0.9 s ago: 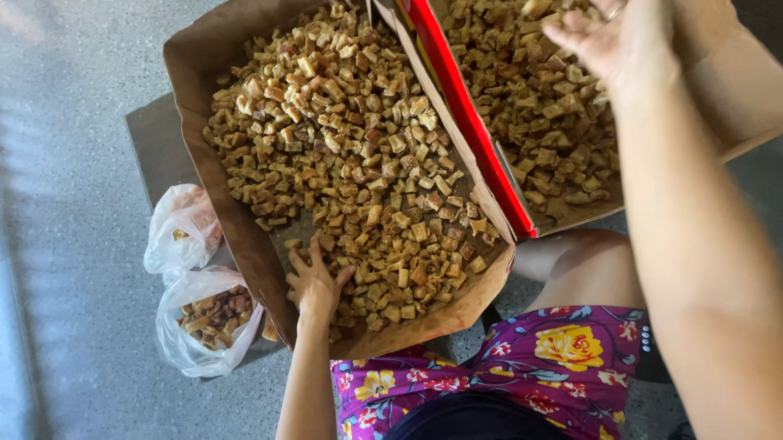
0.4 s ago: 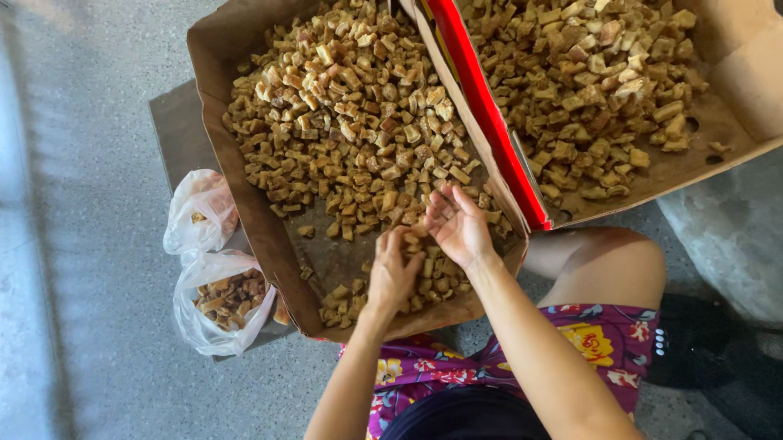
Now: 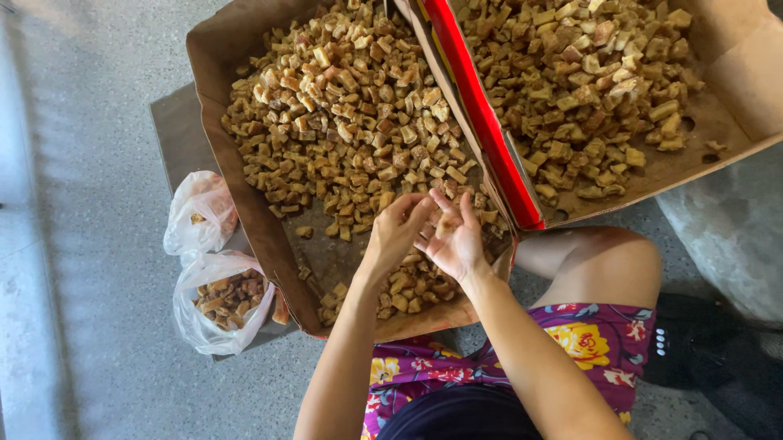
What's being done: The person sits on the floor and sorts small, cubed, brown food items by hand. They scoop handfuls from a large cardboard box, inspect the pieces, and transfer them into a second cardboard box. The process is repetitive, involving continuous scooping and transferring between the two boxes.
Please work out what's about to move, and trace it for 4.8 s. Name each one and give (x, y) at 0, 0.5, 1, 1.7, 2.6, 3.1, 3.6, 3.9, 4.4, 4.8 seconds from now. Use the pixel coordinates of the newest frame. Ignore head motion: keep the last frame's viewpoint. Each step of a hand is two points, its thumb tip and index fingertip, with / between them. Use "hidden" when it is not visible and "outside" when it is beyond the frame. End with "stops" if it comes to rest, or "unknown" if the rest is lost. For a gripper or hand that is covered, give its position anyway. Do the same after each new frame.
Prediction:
handful of brown food cubes: (434, 224) (437, 222) (431, 220) (434, 216) (428, 228) (452, 212) (451, 213) (440, 213) stops
left hand: (426, 204)/(428, 200) (416, 212)/(415, 200) (406, 218)/(407, 210) (436, 237)/(432, 226) (400, 211)/(398, 207) (388, 210)/(378, 193) (396, 244)/(391, 230) (362, 234)/(363, 230) (434, 200)/(443, 196) (427, 199)/(433, 181)
right hand: (468, 194)/(436, 195) (458, 195)/(430, 188) (460, 196)/(428, 190) (451, 202)/(434, 191) (440, 203)/(420, 201) (468, 189)/(457, 181) (461, 196)/(455, 181) (464, 189)/(441, 187) (461, 196)/(431, 188) (462, 195)/(433, 198)

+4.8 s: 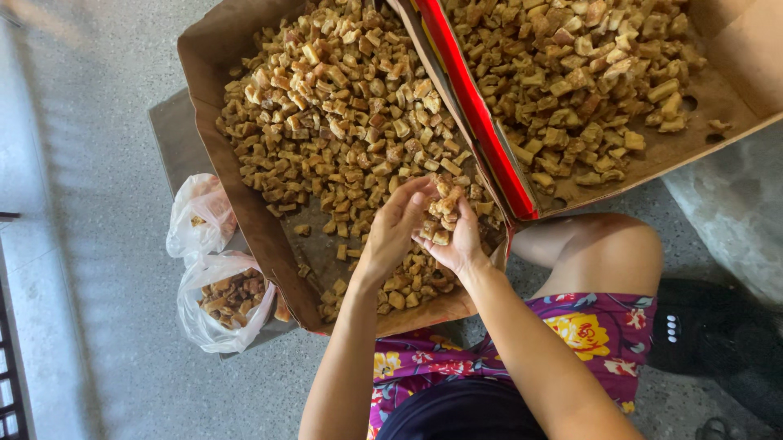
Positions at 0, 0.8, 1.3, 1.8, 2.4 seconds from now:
left hand: (420, 196)/(426, 177) (430, 280)/(423, 257) (372, 239)/(378, 223) (403, 223)/(413, 194) (390, 280)/(357, 247)
right hand: (460, 190)/(430, 193) (470, 187)/(446, 182) (460, 191)/(433, 181) (459, 193)/(429, 187) (456, 191)/(430, 194)

